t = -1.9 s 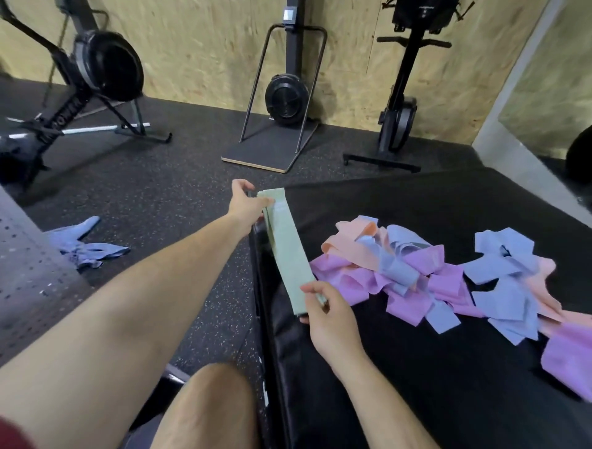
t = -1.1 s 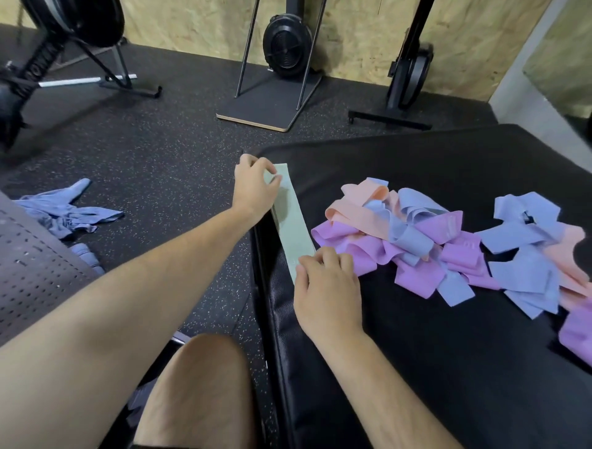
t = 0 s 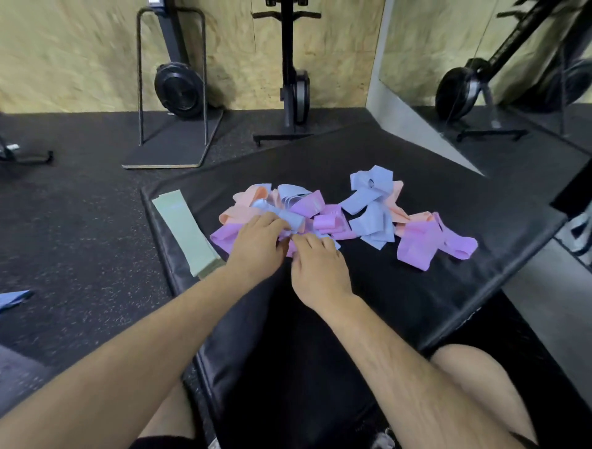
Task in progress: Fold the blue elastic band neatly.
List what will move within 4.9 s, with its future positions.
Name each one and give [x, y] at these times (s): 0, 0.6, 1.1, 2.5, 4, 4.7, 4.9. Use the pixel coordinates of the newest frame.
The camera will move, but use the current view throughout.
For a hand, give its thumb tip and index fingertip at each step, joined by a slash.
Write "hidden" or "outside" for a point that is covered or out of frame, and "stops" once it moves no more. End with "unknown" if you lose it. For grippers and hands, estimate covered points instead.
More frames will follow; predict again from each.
blue elastic band: [289, 218] [301, 198] [319, 116] [310, 298] [309, 324] [289, 324] [289, 325]
left hand: [281, 240]/[284, 234] [288, 188]/[291, 196] [302, 89]/[311, 95] [304, 299]/[308, 290] [268, 317]/[282, 322] [261, 309]/[261, 301] [259, 310]/[259, 308]
right hand: [298, 257]/[296, 241] [315, 211]/[306, 192] [350, 114]/[335, 77] [322, 268]/[316, 266] [302, 309]/[292, 290] [272, 309]/[266, 309] [269, 313]/[266, 312]

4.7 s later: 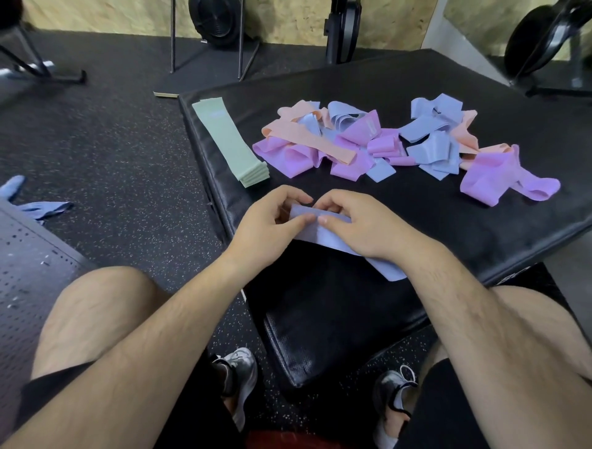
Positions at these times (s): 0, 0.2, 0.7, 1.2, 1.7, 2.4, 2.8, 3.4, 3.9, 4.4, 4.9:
blue elastic band: [335, 238] [335, 240] [333, 225] [340, 232] [347, 228] [352, 224] [361, 228] [388, 229] [338, 228] stops
left hand: [311, 213]/[312, 204] [307, 216]/[308, 212] [291, 209]/[292, 208] [316, 230]/[323, 229] [330, 232]/[329, 228] [326, 232]/[328, 227] [349, 231]/[344, 228] [379, 236]/[379, 228] [421, 233]/[415, 230] [426, 235]/[424, 226] [420, 232]/[421, 230]
right hand: [322, 216]/[315, 216] [318, 220]/[314, 219] [337, 212]/[344, 215] [332, 216]/[341, 217] [356, 214]/[369, 227] [380, 221]/[392, 216] [386, 230]/[398, 225] [416, 226]/[427, 225] [426, 226]/[441, 227] [442, 225]/[447, 225] [460, 229]/[453, 215]

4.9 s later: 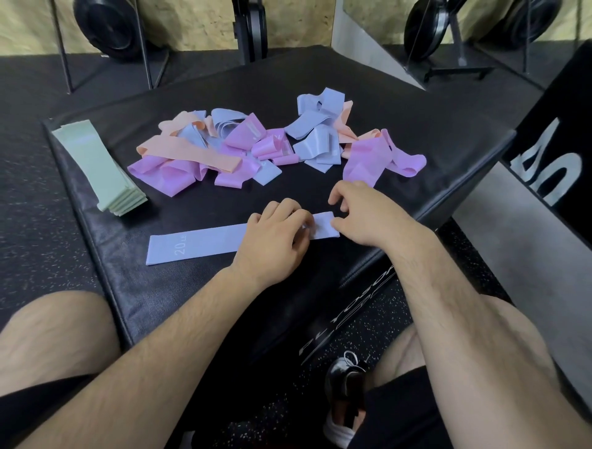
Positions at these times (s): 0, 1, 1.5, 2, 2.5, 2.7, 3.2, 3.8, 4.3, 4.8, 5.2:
blue elastic band: [231, 239] [246, 238] stops
blue elastic band: [266, 172] [263, 166] [269, 145] [283, 142] [297, 121] [297, 114] [316, 106] [269, 202] [254, 254] [240, 259] [245, 261]
left hand: [301, 229]/[304, 226] [256, 185]/[256, 179] [255, 155]/[255, 146] [278, 111]/[282, 115] [291, 101]/[294, 96] [291, 82]/[298, 80] outside [121, 23]/outside [173, 213]/[168, 209] [156, 219]/[157, 217] [157, 229]/[155, 229]
right hand: [338, 218]/[332, 205] [275, 183]/[263, 180] [271, 150]/[278, 155] [296, 118]/[298, 107] [311, 119]/[315, 95] [315, 98]/[315, 79] outside [184, 65]/[194, 107] [193, 213]/[197, 223] [171, 229]/[182, 230] [169, 235]/[185, 234]

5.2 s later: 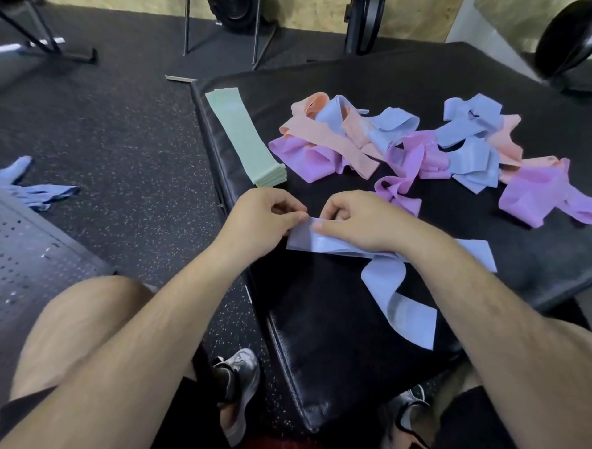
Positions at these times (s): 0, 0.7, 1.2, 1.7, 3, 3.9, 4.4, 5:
blue elastic band: [383, 272] [384, 254] [387, 252] [392, 257] [398, 244] [428, 251] [434, 247] [437, 248]
left hand: [303, 215]/[305, 216] [296, 220]/[309, 221] [296, 219]/[313, 222] [340, 248]/[342, 244] [371, 254]/[357, 236] [407, 250]/[394, 245] [403, 253]/[393, 243] [400, 254]/[393, 246]
right hand: [314, 225]/[326, 227] [334, 226]/[350, 228] [352, 233]/[379, 237] [345, 229]/[378, 236] [393, 232]/[409, 236] [405, 236]/[421, 239] [434, 233]/[449, 236] [452, 241]/[460, 242]

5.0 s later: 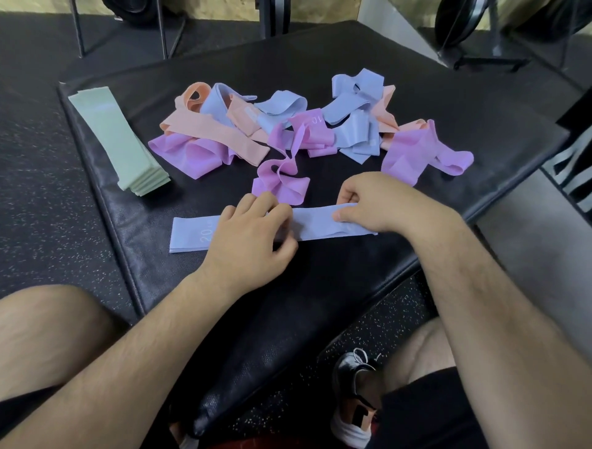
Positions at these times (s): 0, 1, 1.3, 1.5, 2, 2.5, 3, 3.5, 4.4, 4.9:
blue elastic band: [303, 223] [250, 230] [249, 230] [249, 230] [281, 233] stops
blue elastic band: [354, 131] [354, 131] [354, 131] [354, 131] [354, 131] [366, 129] [368, 134] [380, 106] [353, 127] [358, 191]
left hand: [286, 235]/[280, 228] [339, 235]/[333, 223] [335, 236]/[331, 224] [334, 237]/[331, 224] [346, 199]/[344, 186] [359, 135]/[358, 121] [360, 114]/[357, 128] [398, 45]/[394, 61] outside [245, 97]/[242, 96]
right hand: [336, 213]/[343, 212] [372, 211]/[364, 197] [367, 216]/[359, 214] [361, 234]/[349, 215] [355, 190]/[345, 180] [380, 146]/[368, 127] [385, 137]/[380, 114] [406, 87]/[402, 76] outside [273, 104]/[266, 123]

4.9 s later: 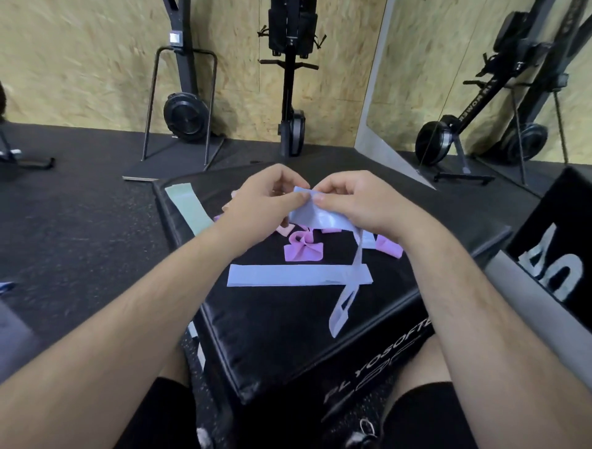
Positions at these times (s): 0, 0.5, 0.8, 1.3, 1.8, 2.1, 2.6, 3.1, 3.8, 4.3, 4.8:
blue elastic band: [354, 241] [319, 275] [310, 281] [307, 284] [308, 287] [310, 286] [310, 287] [314, 281] [296, 271] [302, 275] [302, 270]
left hand: [305, 193]/[303, 192] [273, 240]/[268, 241] [252, 249]/[250, 246] [244, 257]/[244, 254] [239, 260]/[238, 258] [239, 262]/[240, 259] [247, 269]/[252, 268] [252, 273]/[253, 269] [254, 272]/[258, 267] [275, 277]/[276, 277] [293, 278]/[288, 273]
right hand: [316, 196]/[312, 203] [279, 243]/[277, 246] [263, 251]/[270, 255] [257, 262]/[265, 263] [258, 265]/[267, 265] [259, 265]/[267, 264] [257, 265]/[266, 263] [269, 268]/[288, 269] [287, 264]/[306, 265] [283, 268]/[302, 268] [298, 268]/[310, 269]

